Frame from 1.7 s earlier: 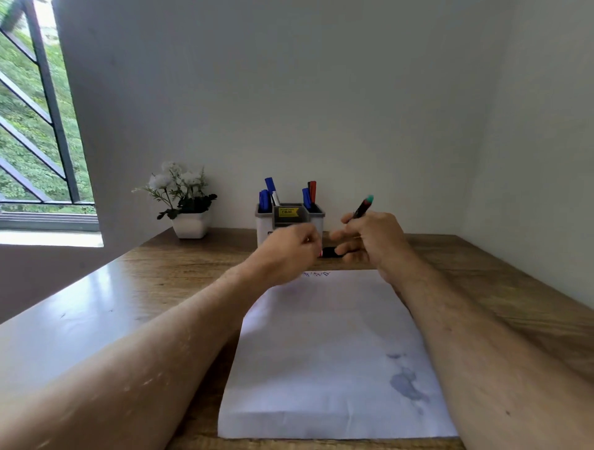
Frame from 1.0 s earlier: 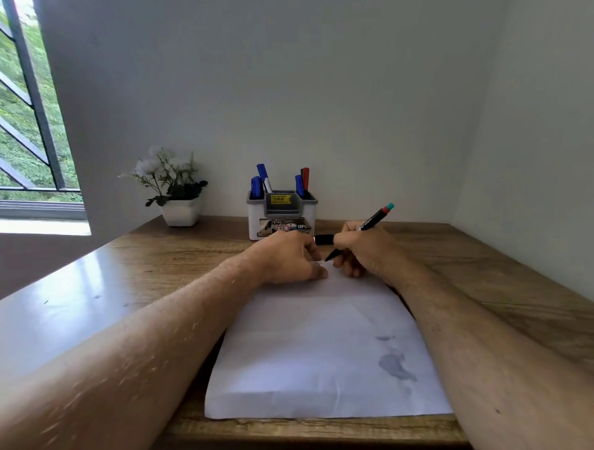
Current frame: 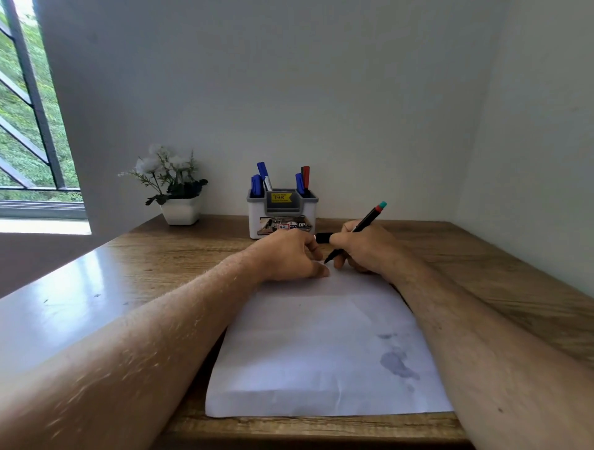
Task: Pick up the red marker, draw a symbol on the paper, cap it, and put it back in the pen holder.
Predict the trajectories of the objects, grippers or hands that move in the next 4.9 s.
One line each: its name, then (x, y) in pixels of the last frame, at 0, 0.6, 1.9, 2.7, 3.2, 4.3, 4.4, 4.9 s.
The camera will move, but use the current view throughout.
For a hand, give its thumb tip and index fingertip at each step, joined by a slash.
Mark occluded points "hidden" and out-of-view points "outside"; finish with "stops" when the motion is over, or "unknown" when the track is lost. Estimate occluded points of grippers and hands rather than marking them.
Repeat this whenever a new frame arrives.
thin black-barreled marker with red cap: (355, 231) (361, 223) (337, 203) (310, 210) (284, 199) hidden hidden (259, 175)
left hand: (329, 268)/(323, 256) (325, 258)/(320, 251) (276, 198)/(281, 197) (281, 192)/(278, 190) (285, 188)/(262, 157) (267, 174)/(266, 169) (275, 168)/(278, 160) (289, 229)/(298, 224)
right hand: (329, 238)/(338, 248) (334, 229)/(342, 238) (327, 205)/(330, 199) (320, 205)/(322, 217) (313, 217)/(314, 231) (305, 221)/(315, 238) (307, 222)/(316, 236) (320, 224)/(322, 232)

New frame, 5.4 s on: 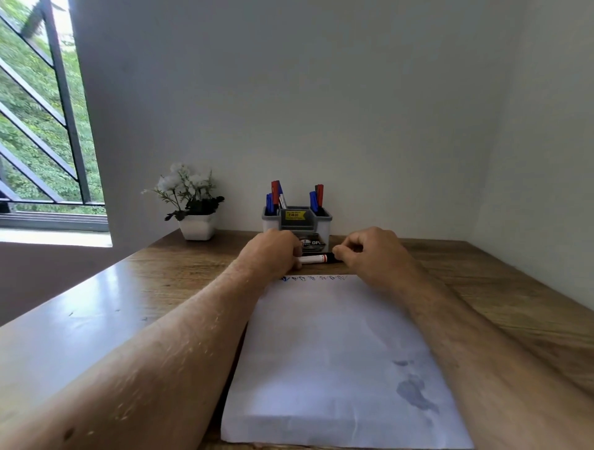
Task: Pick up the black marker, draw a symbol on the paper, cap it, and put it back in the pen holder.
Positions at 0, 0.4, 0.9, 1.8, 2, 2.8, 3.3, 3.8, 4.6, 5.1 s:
thick white marker with black cap: (309, 259) (319, 242) (350, 242) (344, 226) (344, 228) (337, 221) (334, 217) (379, 240) (382, 242) (375, 249)
left hand: (299, 261)/(299, 254) (309, 241)/(302, 247) (355, 265)/(354, 264) (329, 218)/(339, 210) (324, 221)/(339, 209) (325, 213)/(333, 197) (318, 208)/(326, 192) (313, 230)/(337, 221) (350, 298)/(340, 281) (349, 295)/(341, 280)
right hand: (334, 244)/(336, 253) (338, 243)/(339, 251) (345, 216)/(344, 244) (341, 223)/(337, 243) (334, 229)/(339, 238) (339, 215)/(352, 246) (334, 210)/(338, 236) (375, 217)/(371, 207) (363, 251)/(360, 260) (358, 257)/(364, 265)

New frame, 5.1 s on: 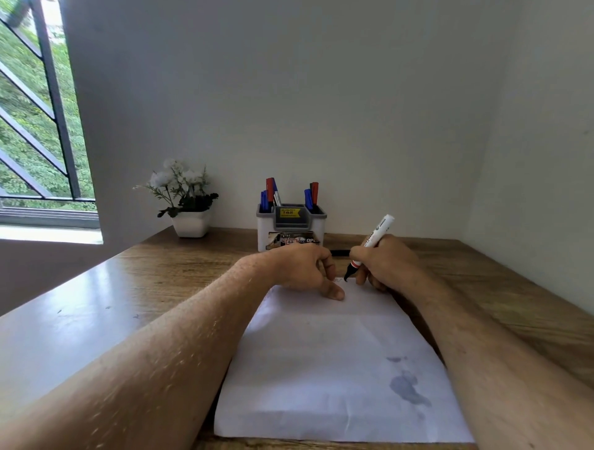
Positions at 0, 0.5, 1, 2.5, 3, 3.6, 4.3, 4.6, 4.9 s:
thick white marker with black cap: (369, 246) (372, 245) (380, 227) (333, 226) (332, 222) (314, 177) (324, 198) (325, 196) (319, 202)
left hand: (343, 293)/(335, 278) (342, 294)/(336, 278) (305, 241)/(326, 231) (303, 205)/(302, 209) (303, 206)/(303, 208) (311, 175)/(292, 147) (324, 202)/(322, 176) (311, 195)/(313, 189) (306, 231)/(306, 234)
right hand: (352, 255)/(358, 263) (356, 251)/(360, 261) (354, 236)/(357, 239) (329, 233)/(340, 234) (329, 229)/(339, 233) (339, 220)/(345, 240) (324, 224)/(344, 251) (324, 224)/(340, 250) (329, 224)/(344, 246)

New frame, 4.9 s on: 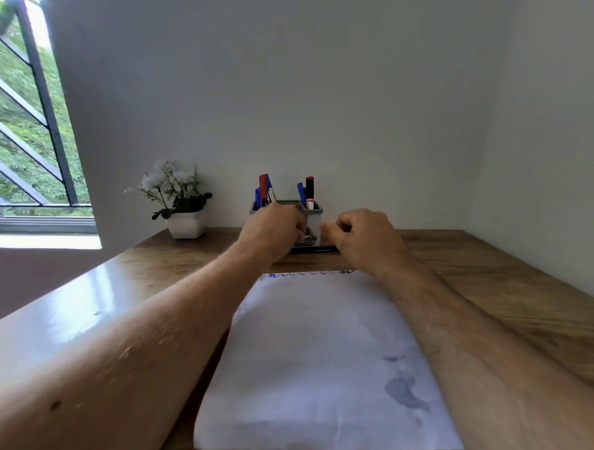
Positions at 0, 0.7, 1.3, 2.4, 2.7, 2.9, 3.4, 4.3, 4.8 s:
thin black marker with teal end: (314, 250) (313, 255) (309, 221) (318, 209) (339, 199) (347, 207) (364, 210) (378, 238) (378, 237)
left hand: (301, 228)/(301, 231) (299, 253)/(299, 247) (307, 236)/(300, 246) (319, 193)/(324, 204) (296, 177)/(306, 183) (296, 190)/(306, 195) (349, 272)/(336, 263) (356, 284)/(339, 274) (356, 284)/(338, 274)
right hand: (322, 220)/(338, 242) (322, 216)/(340, 243) (337, 221)/(341, 233) (328, 204)/(323, 227) (344, 190)/(342, 225) (355, 204)/(348, 198) (360, 219)/(354, 230) (357, 248)/(364, 261) (359, 246)/(366, 256)

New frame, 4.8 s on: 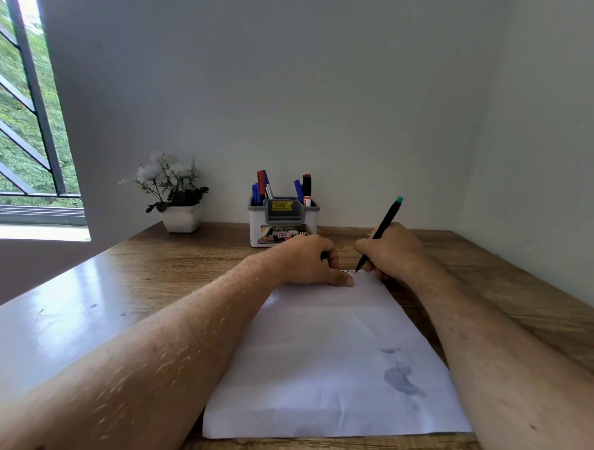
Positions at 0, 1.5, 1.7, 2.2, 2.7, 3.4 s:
thin black marker with teal end: (380, 233) (359, 214) (349, 214) (322, 220) (320, 210) (302, 165)
left hand: (353, 279)/(335, 270) (301, 202)/(306, 203) (306, 203)/(312, 207) (296, 207)/(300, 211) (314, 202)/(303, 197) (306, 151)/(298, 122)
right hand: (356, 243)/(362, 253) (362, 207)/(351, 212) (353, 205)/(347, 211) (333, 218)/(325, 213) (330, 208)/(323, 211) (331, 208)/(339, 237)

